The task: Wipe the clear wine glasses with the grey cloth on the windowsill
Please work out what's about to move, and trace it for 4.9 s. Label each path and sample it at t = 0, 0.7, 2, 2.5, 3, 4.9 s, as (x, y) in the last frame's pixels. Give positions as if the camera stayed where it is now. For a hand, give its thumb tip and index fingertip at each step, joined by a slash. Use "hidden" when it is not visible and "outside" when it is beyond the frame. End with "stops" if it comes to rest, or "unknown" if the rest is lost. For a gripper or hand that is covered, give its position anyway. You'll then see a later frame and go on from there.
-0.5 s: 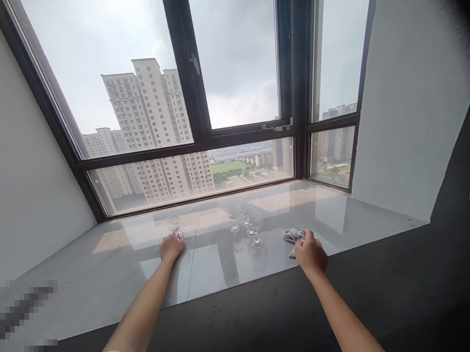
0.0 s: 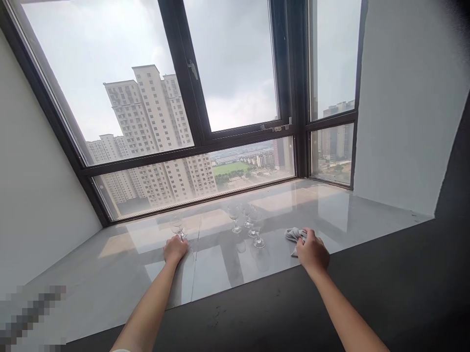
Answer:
left hand: (184, 239)/(181, 241) (184, 239)/(181, 241) (185, 240)/(183, 248) (262, 241)/(249, 230) (259, 233)/(253, 226) (255, 237)/(253, 237)

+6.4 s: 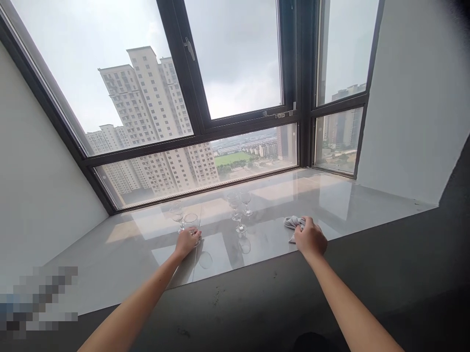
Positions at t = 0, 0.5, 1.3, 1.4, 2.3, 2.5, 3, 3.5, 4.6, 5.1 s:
clear wine glass: (191, 228) (172, 228) stops
clear wine glass: (235, 206) (235, 206) (235, 206) (235, 206) (232, 207) (228, 208) (203, 211) (192, 214) (189, 215) (188, 217)
left hand: (200, 231)/(199, 237) (185, 231)/(177, 231) (235, 245)/(235, 236) (247, 244)/(244, 230) (249, 223)/(240, 219) (245, 223)/(237, 219) (220, 224)/(211, 220) (209, 224)/(201, 221) (203, 226)/(197, 222) (214, 231)/(204, 228)

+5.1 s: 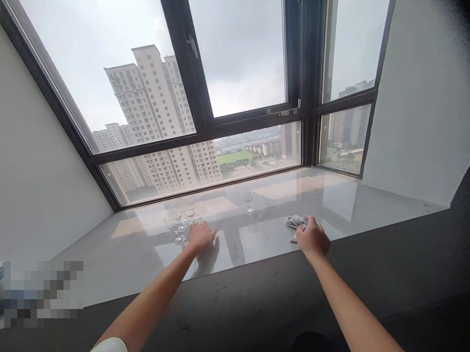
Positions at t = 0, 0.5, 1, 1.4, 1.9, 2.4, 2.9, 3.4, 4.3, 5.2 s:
clear wine glass: (248, 200) (247, 204) (223, 213) (194, 226) stops
left hand: (215, 229)/(205, 227) (257, 213)/(252, 204) (232, 229)/(231, 225) (202, 238)/(203, 236) (202, 239)/(203, 238) (201, 238)/(202, 239) (200, 238)/(201, 243) stops

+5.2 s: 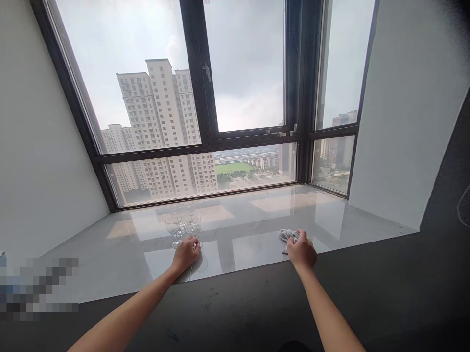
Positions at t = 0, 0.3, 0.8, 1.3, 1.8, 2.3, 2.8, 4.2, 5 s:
grey cloth: (288, 237) (288, 236) (287, 236) (288, 236) (288, 236) (288, 236) (282, 235) (204, 241) (210, 240)
clear wine glass: (194, 231) (194, 230) (196, 227) (203, 227) (208, 237) (208, 233) (209, 235) (198, 239) (198, 243)
left hand: (198, 243)/(198, 248) (198, 243)/(198, 248) (197, 242)/(197, 248) (193, 243)/(197, 234) (197, 243)/(201, 241) (200, 241)/(202, 242) (200, 242)/(202, 243) (196, 243)/(202, 236) (198, 246)/(202, 246)
right hand: (293, 236)/(297, 232) (293, 236)/(297, 232) (293, 236)/(297, 232) (293, 236)/(297, 231) (294, 236)/(298, 231) (294, 236)/(299, 232) (285, 232)/(292, 227) (203, 242)/(205, 221) (211, 239)/(213, 222)

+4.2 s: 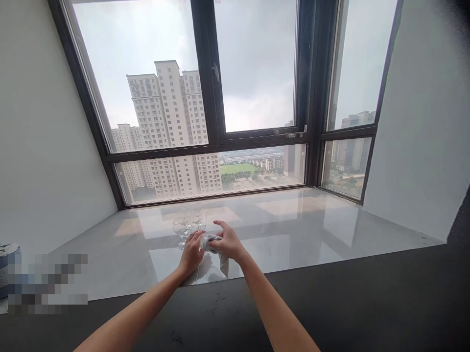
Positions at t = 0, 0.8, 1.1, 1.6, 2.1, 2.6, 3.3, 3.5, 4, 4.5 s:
grey cloth: (211, 243) (217, 243) (219, 243) (255, 243) (270, 239) stops
clear wine glass: (180, 231) (180, 231) (180, 231) (180, 231) (180, 231) (180, 231) (180, 231) (180, 231) (179, 230) (227, 231)
clear wine glass: (206, 242) (206, 246) (205, 246) (205, 247) (219, 240) (259, 211) stops
left hand: (203, 244)/(209, 237) (205, 247)/(208, 248) (204, 249)/(207, 251) (206, 250)/(206, 251) (222, 242)/(221, 244) (258, 214)/(257, 221) (244, 226)/(243, 222) (218, 240)/(217, 243) (188, 239)/(182, 240) (221, 237)/(221, 240)
right hand: (210, 245)/(213, 223) (218, 241)/(220, 224) (222, 243)/(223, 224) (266, 242)/(265, 223) (278, 237)/(285, 224) (280, 238)/(286, 225) stops

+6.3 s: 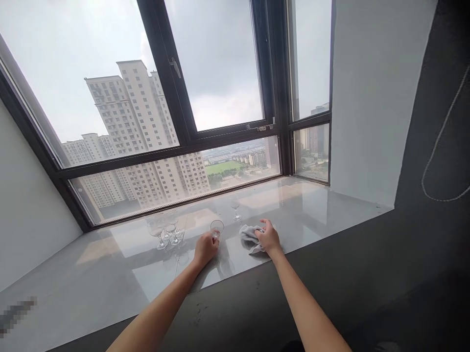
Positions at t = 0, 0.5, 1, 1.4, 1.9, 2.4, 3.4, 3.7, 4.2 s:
grey cloth: (252, 238) (252, 238) (254, 236) (257, 234) (249, 235) (247, 236) (238, 229) (233, 233) (225, 239)
clear wine glass: (217, 231) (222, 227) (230, 228) (231, 228) (231, 229) (230, 227) (231, 230) (228, 233) (220, 234)
right hand: (258, 231)/(260, 221) (257, 231)/(259, 222) (257, 226)/(261, 218) (260, 225)/(266, 215) (256, 238)/(254, 223) (255, 241)/(247, 218) (243, 229)/(237, 217) (237, 232)/(231, 217) (220, 230)/(226, 213)

